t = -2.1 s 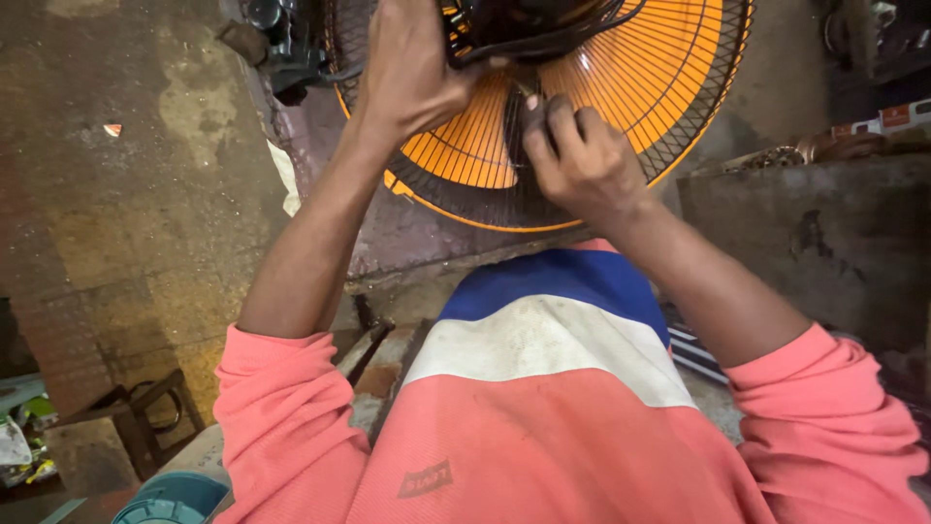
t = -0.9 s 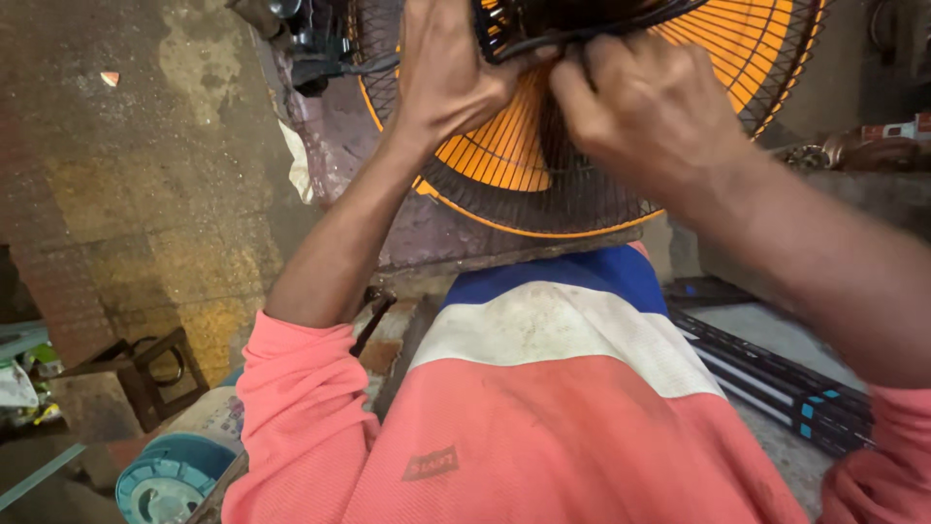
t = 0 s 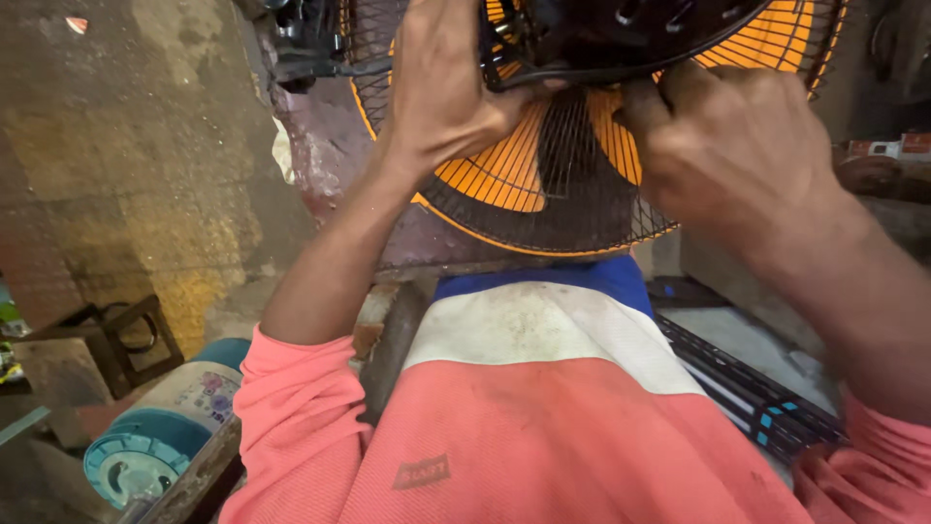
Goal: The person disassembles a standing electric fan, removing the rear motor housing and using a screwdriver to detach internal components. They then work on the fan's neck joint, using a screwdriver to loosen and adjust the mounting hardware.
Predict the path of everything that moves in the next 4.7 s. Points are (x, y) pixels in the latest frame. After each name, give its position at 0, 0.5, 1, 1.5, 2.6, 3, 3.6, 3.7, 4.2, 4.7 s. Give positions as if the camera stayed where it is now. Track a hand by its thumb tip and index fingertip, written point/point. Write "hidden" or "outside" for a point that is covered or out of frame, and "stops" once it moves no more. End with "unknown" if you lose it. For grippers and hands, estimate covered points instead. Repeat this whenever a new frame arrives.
fan head with orange blades and wire grille: (579, 90) (564, 103) (523, 138) (521, 144) outside outside outside outside outside outside
black vented motor housing: (611, 32) (591, 49) (543, 78) (533, 68) hidden hidden hidden hidden hidden hidden
yellow-handled screwdriver: (626, 105) (553, 149) (559, 213) (648, 209) hidden hidden hidden hidden hidden outside
black power cord: (582, 74) (560, 83) (538, 91) (563, 125) hidden hidden outside outside outside outside
left hand: (557, 75)/outside (529, 86)/outside (493, 120)/(427, 38) (501, 180)/(356, 30) unknown
right hand: (662, 140)/(641, 92) (558, 193)/(560, 133) (582, 233)/(574, 195) (630, 213)/(640, 192) unknown

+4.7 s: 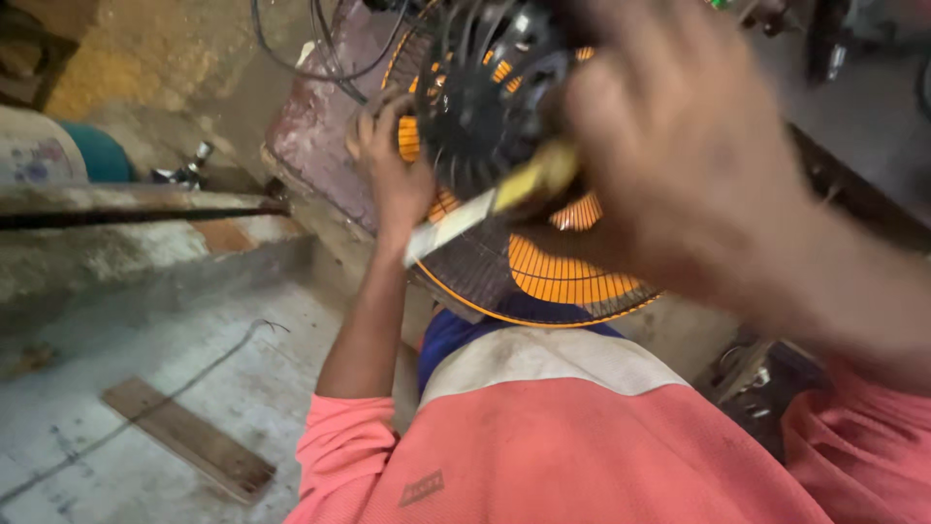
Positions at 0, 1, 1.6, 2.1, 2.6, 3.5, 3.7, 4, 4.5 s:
fan head with orange blades and wire grille: (531, 182) (512, 285) (468, 271) (420, 269) (405, 251) (417, 264) (432, 239) (437, 245) (452, 246)
black vented motor housing: (495, 102) hidden (324, 232) (315, 163) (322, 129) (350, 230) (380, 223) (385, 225) (411, 224)
yellow-handled screwdriver: (509, 192) hidden hidden outside outside (403, 254) (570, 32) (612, 22) outside
left hand: (424, 135)/(410, 98) (378, 216)/(343, 180) (360, 190)/(322, 149) (335, 247)/(254, 231) (353, 305)/(314, 291) (447, 269)/(384, 199) (426, 271)/(406, 209) (455, 273)/(399, 219) (464, 267)/(411, 220)

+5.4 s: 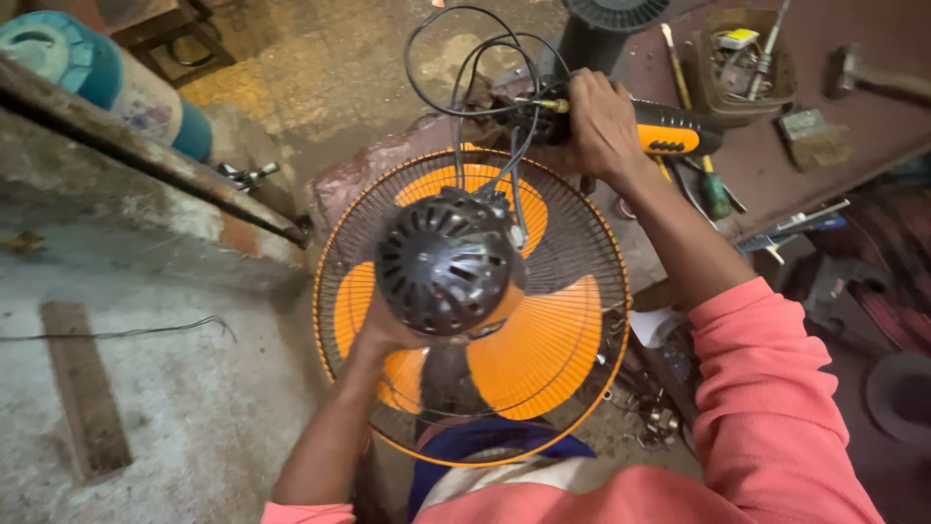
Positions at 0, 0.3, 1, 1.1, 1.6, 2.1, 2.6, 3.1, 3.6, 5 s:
fan head with orange blades and wire grille: (473, 313) (438, 320) (453, 328) stops
black vented motor housing: (448, 269) (404, 266) (418, 211) (401, 220) (272, 291) (263, 312) (243, 365) (269, 357) (254, 353) (223, 384)
yellow-handled screwdriver: (553, 105) (565, 135) (572, 160) (575, 163) (584, 218) (588, 282) (534, 283) (534, 275) (594, 290) (530, 455)
black and orange fan neck with buttons: (633, 128) (671, 193) (647, 231) (648, 234) (646, 248) stops
left hand: (456, 344)/(436, 261) (404, 348)/(399, 269) (354, 209)/(383, 185) (343, 229)/(375, 190) (306, 331)/(334, 282) (311, 355)/(334, 301) (308, 383)/(327, 323) (313, 391)/(328, 327) (305, 396)/(318, 327) (272, 455)/(276, 366)
right hand: (535, 148)/(568, 87) (567, 194)/(586, 120) (573, 222)/(593, 150) (571, 226)/(592, 146) (539, 241)/(560, 224) (511, 300)/(561, 290) (486, 302)/(531, 291) (482, 284)/(527, 286) (525, 286)/(572, 298) (500, 355)/(522, 384)

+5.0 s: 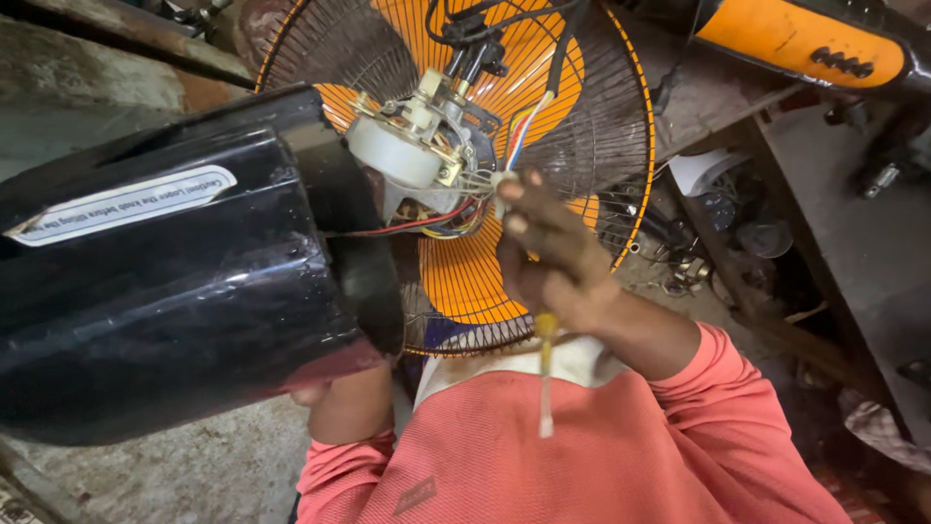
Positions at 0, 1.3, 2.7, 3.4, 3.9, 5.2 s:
fan head with orange blades and wire grille: (454, 182) (454, 182) (448, 194) (449, 159) (449, 159) (428, 149)
black vented motor housing: (189, 269) (190, 247) (187, 197) (332, 336) (410, 302) (301, 305)
left hand: (262, 341)/(251, 244) (271, 292)/(265, 195) (293, 269)/(266, 171) (317, 303)/(277, 218) (381, 253)/(291, 214) (290, 231)/(248, 212)
right hand: (511, 229)/(539, 263) (794, 2)/outside (598, 261)/(565, 238) (575, 328)/(598, 236) (467, 351)/(525, 209) (540, 226)/(539, 200)

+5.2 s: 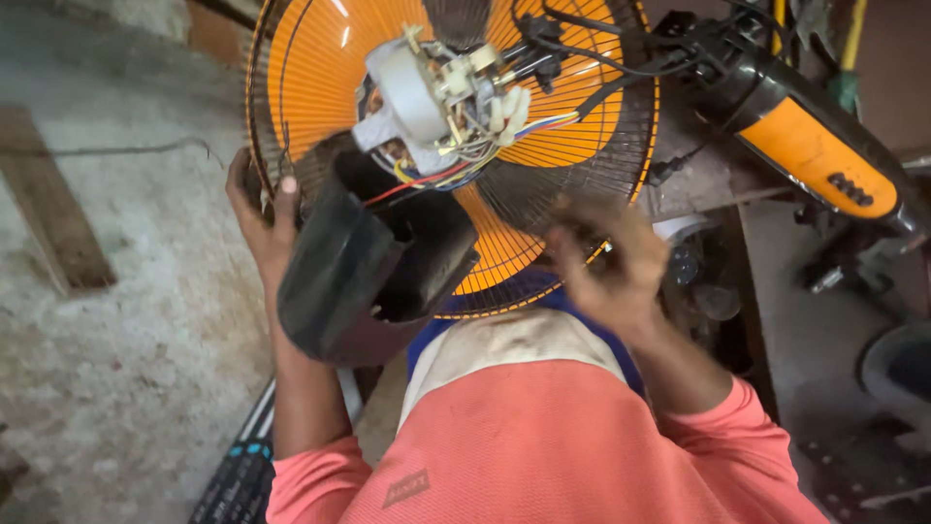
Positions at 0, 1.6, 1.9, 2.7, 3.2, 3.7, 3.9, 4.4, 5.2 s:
fan head with orange blades and wire grille: (448, 124) (440, 137) (429, 146) (415, 127) (428, 128) (425, 118) (455, 110) (437, 110) (398, 125)
left hand: (287, 178)/(244, 148) (251, 166)/(232, 146) (270, 184)/(212, 160) (236, 125)/(206, 90) (255, 127)/(227, 88) (224, 143)/(189, 24) (420, 119)/(428, 59) (448, 131)/(431, 86) (406, 124)/(391, 70)

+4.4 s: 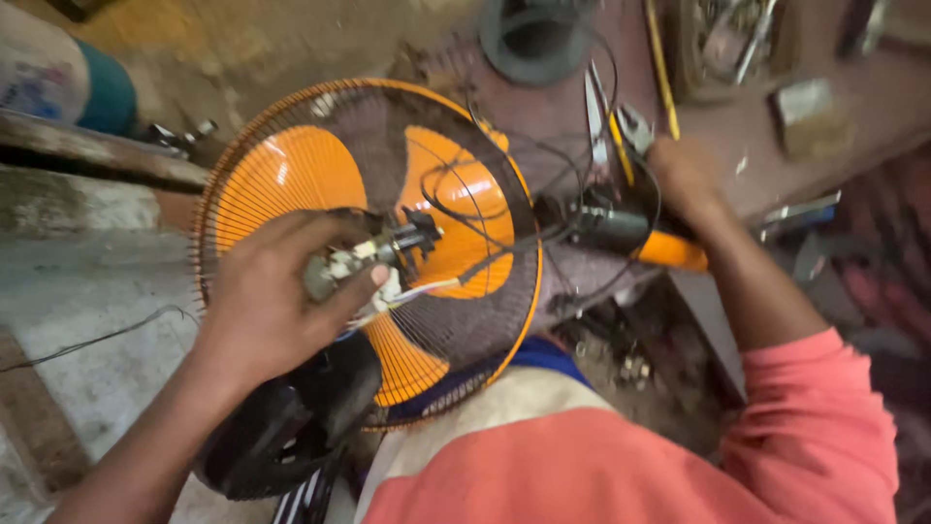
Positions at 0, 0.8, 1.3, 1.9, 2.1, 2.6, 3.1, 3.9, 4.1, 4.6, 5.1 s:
fan head with orange blades and wire grille: (367, 255) (340, 267) (319, 227) (301, 231) (301, 231) (300, 231) (309, 235) (305, 239) (304, 242) (305, 260) (330, 273)
yellow-handled screwdriver: hidden (663, 104) (442, 232) (421, 234) (422, 234) (424, 241) (401, 240) (399, 251) (387, 251) (424, 237) (407, 249)
left hand: (375, 271)/(358, 240) (345, 267)/(328, 232) (328, 276)/(312, 238) (321, 284)/(314, 252) (323, 284)/(314, 254) (321, 279)/(305, 248) (326, 282)/(309, 253) (330, 287)/(308, 257) (329, 285)/(309, 252) (338, 287)/(326, 248) (338, 289)/(328, 263)
right hand: (646, 165)/(657, 164) (663, 134)/(666, 111) (440, 240)/(418, 223) (424, 238)/(409, 229) (429, 235)/(411, 227) (446, 233)/(438, 239) (430, 243)/(404, 229) (434, 255)/(393, 242) (449, 240)/(377, 231) (442, 245)/(429, 230) (424, 246)/(425, 240)

